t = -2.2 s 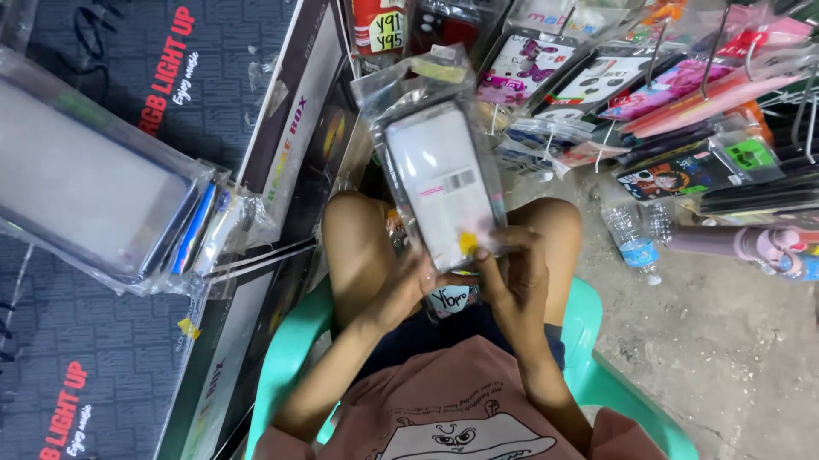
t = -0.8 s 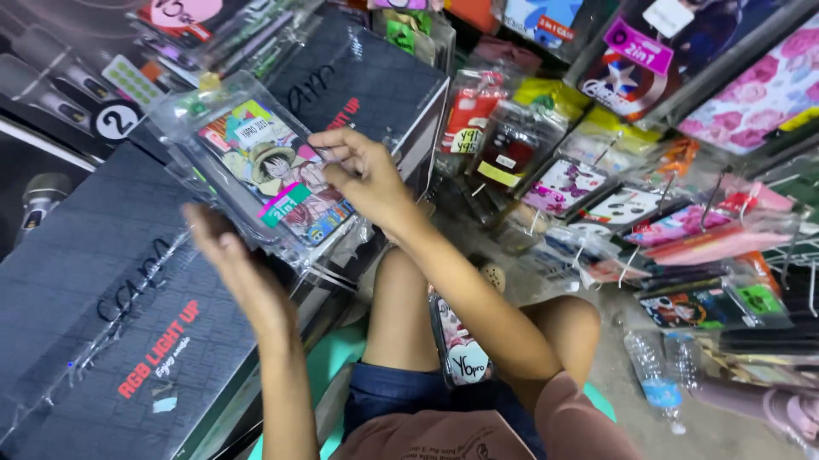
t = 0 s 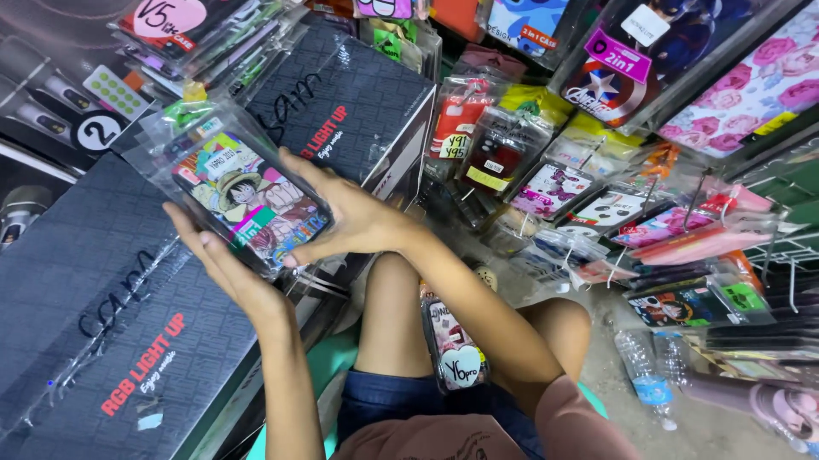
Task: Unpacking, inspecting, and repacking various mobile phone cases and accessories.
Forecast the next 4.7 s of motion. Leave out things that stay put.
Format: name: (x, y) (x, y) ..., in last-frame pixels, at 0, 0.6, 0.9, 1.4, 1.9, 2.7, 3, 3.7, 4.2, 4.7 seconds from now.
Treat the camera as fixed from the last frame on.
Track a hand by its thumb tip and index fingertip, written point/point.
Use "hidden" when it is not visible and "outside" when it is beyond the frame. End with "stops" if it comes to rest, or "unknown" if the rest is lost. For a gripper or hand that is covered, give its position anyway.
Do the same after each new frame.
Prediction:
packaged One Piece phone case: (237, 185) (280, 214) stops
London print phone case: (452, 339) (452, 339) (471, 323) (482, 331) (478, 293) (482, 248) (474, 252) (474, 257) (476, 265) (468, 258)
clear plastic bag with Y6 Pro label: (454, 345) (454, 345) (470, 324) (480, 328) (476, 289) (481, 238) (471, 241) (473, 244) (477, 254) (467, 242)
white foam insert: hidden hidden hidden hidden hidden (480, 252) (472, 255) (472, 262) (476, 274) (467, 261)
left hand: (206, 235)/(172, 202) (274, 318)/(216, 321) (474, 357)/(471, 324) (491, 371)/(475, 331) (481, 325)/(466, 298) (476, 270)/(489, 245) (485, 284)/(491, 245) (486, 296)/(490, 258) (490, 310)/(485, 266) (481, 293)/(490, 264)
right hand: (292, 264)/(283, 152) (411, 245)/(420, 213) (487, 336)/(504, 313) (494, 365)/(505, 338) (477, 350)/(488, 318) (476, 321)/(484, 301) (493, 312)/(509, 287) (490, 316)/(495, 310) (479, 325)/(490, 309) (487, 321)/(492, 318)

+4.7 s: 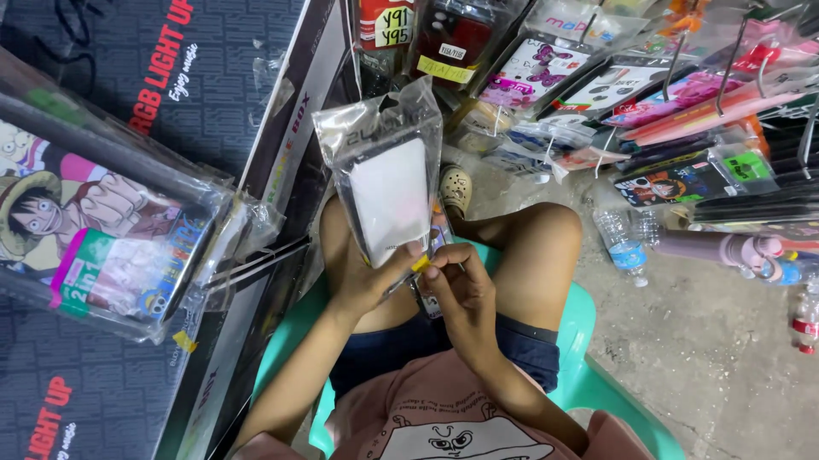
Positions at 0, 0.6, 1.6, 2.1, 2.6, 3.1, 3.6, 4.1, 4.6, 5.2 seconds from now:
London print phone case: (390, 204) (363, 192) (420, 245) (561, 253) (443, 230) (403, 209) stops
clear plastic bag with Y6 Pro label: (385, 183) (352, 179) (329, 174) (421, 298) (403, 312) stops
white foam insert: (390, 202) (363, 192) (422, 247) (562, 252) (444, 229) (403, 211) stops
left hand: (416, 247)/(421, 201) (343, 199)/(403, 180) (343, 198)/(335, 146) (431, 278)/(442, 224) (373, 191)/(421, 172) (382, 187)/(430, 177) (373, 178)/(422, 171) (376, 183)/(425, 182) (367, 177)/(422, 178) (352, 174)/(418, 169)
right hand: (430, 270)/(434, 265) (426, 310)/(432, 285) (484, 312)/(482, 287) (548, 322)/(577, 275) (454, 306)/(479, 250) (392, 294)/(411, 233) (434, 273)/(447, 230) (475, 288)/(488, 249) (484, 291)/(498, 253) (401, 278)/(423, 222)

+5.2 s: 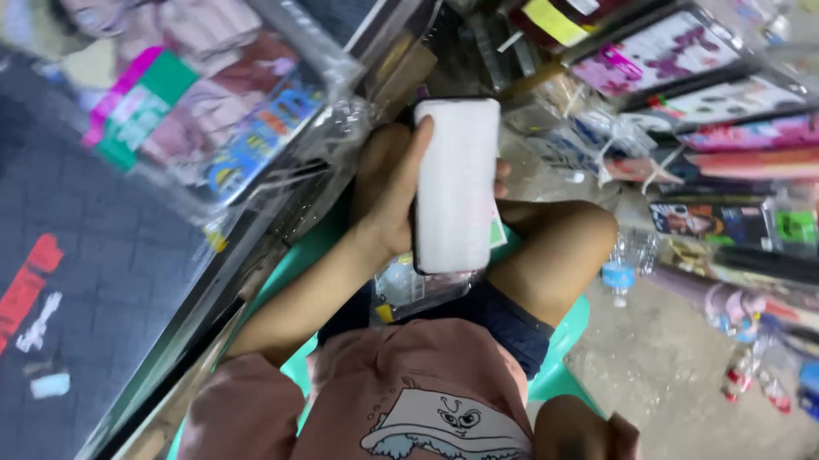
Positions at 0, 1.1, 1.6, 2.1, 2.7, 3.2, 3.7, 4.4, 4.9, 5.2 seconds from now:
London print phone case: (456, 185) (452, 193) (464, 198) (466, 210) (480, 226) (470, 204) (476, 206) (464, 197) (487, 200) (501, 200)
white foam insert: (457, 187) (489, 202) (477, 206) (533, 212) (645, 211) (586, 211) (600, 212) (608, 216) (612, 211) (610, 209)
clear glass screen protector: hidden (437, 198) (437, 205) (477, 208) (572, 220) (514, 226) (515, 227) (537, 229) (536, 215) (518, 203)
left hand: (424, 124)/(492, 144) (423, 134)/(485, 141) (431, 144)/(493, 153) (461, 180)/(493, 183) (477, 204)/(483, 178) (461, 171)/(502, 181) (442, 151)/(508, 169) (470, 198)/(474, 149) (470, 200)/(482, 170) (479, 186)/(500, 168)
right hand: (448, 260)/(495, 209) (480, 260)/(530, 216) (485, 256)/(512, 234) (505, 253)/(512, 220) (602, 258)/(608, 228) (563, 258)/(567, 234) (574, 257)/(578, 230) (581, 252)/(585, 226) (581, 247)/(594, 221) (570, 245)/(582, 231)

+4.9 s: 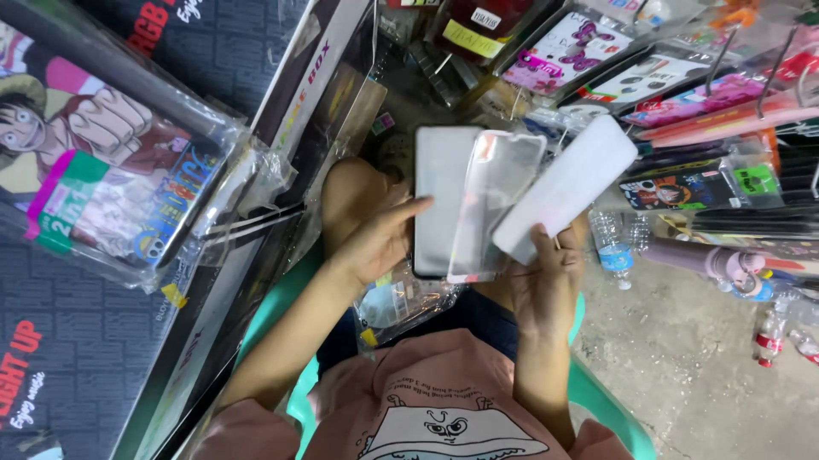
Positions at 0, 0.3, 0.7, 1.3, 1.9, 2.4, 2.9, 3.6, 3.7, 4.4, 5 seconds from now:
London print phone case: (445, 202) (457, 199) (454, 205) (445, 199) (428, 209) (420, 210) (419, 207) (435, 225) (436, 229) (446, 236) (445, 201)
white foam insert: (564, 189) (559, 188) (530, 187) (532, 191) (523, 192) (513, 214) (474, 222) (434, 230) (434, 232) (444, 239) (444, 201)
clear glass screen protector: (495, 207) (474, 200) (455, 205) (447, 199) (428, 207) (420, 207) (415, 204) hidden hidden hidden hidden
left hand: (427, 205)/(437, 175) (431, 190)/(452, 170) (449, 211)/(450, 176) (439, 209)/(436, 165) (437, 194)/(435, 181) (438, 202)/(427, 180) (411, 176)/(425, 172) (420, 188)/(433, 181) (425, 192)/(438, 185) (427, 199)/(438, 193) (432, 200)/(433, 180)
right hand: (543, 230)/(551, 203) (529, 230)/(539, 214) (506, 232)/(517, 225) (510, 237)/(513, 221) (514, 234)/(534, 207) (532, 246)/(506, 233) (501, 243)/(497, 222) (458, 238)/(467, 237) (465, 232)/(475, 231) (467, 234)/(483, 205) (475, 245)/(482, 224)

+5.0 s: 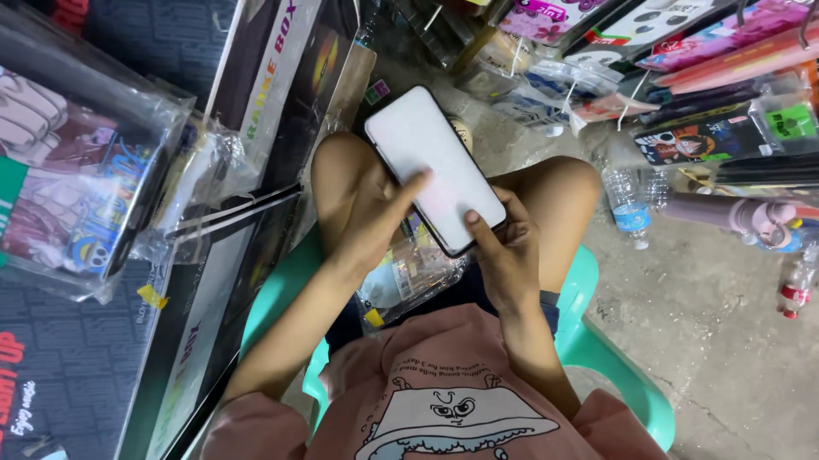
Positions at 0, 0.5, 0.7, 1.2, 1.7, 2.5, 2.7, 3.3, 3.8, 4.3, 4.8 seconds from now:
London print phone case: (435, 170) (507, 149) (523, 160) (507, 191) (502, 182) (515, 177) (517, 214) (499, 274) (473, 259) (438, 242) (413, 219)
clear plastic bag with Y6 Pro label: (407, 271) (409, 258) (408, 269) (406, 129) (383, 125) (379, 114) (343, 112) (339, 114) (352, 119) (334, 105) (362, 120)
white foam insert: (434, 170) (507, 147) (523, 159) (510, 190) (505, 182) (516, 177) (517, 214) (499, 273) (473, 259) (438, 242) (413, 218)
left hand: (421, 169)/(421, 148) (429, 192)/(436, 173) (425, 269)/(423, 207) (395, 162)/(403, 140) (375, 145)/(386, 132) (430, 212)/(436, 152) (408, 183)/(403, 135) (393, 175)/(395, 111) (409, 182)/(428, 131) (371, 162)/(410, 122) (385, 172)/(420, 135)
right hand: (470, 214)/(476, 192) (517, 211)/(516, 187) (513, 219)/(515, 192) (525, 224)/(485, 192) (514, 209)/(485, 193) (522, 211)/(478, 190) (538, 252)/(503, 213) (530, 297)/(512, 233) (492, 288)/(497, 230) (480, 323)/(496, 231) (445, 304)/(476, 220)

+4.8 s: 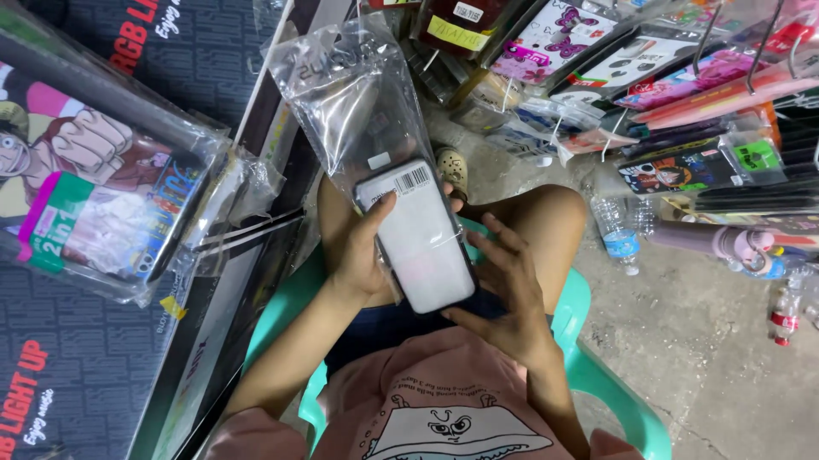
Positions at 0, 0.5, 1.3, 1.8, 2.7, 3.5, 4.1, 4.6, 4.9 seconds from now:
London print phone case: (415, 236) (416, 179) (442, 170) (475, 188) outside outside hidden hidden hidden
clear plastic bag with Y6 Pro label: (369, 147) (411, 172) (437, 153) (474, 168) outside outside hidden hidden hidden
white foam insert: (415, 236) (416, 179) (442, 170) (474, 185) hidden hidden hidden hidden hidden
packaged SpongeBob phone case: (432, 253) (432, 253) (432, 253) (432, 253) (432, 253) (432, 253) (424, 178) (442, 188) (461, 198)
left hand: (389, 194)/(421, 160) (422, 213)/(448, 202) (438, 239)/(443, 196) (458, 260)/(464, 210) outside (369, 245)/(332, 207) (449, 240)/(408, 197) (414, 189)/(461, 174) (436, 207)/(481, 197)
right hand: (445, 318)/(474, 238) (440, 265)/(471, 213) (463, 251)/(477, 238) (488, 222)/(505, 209) outside (375, 122)/(367, 89) (436, 221)/(443, 203) (470, 277)/(486, 232) (478, 275)/(494, 248)

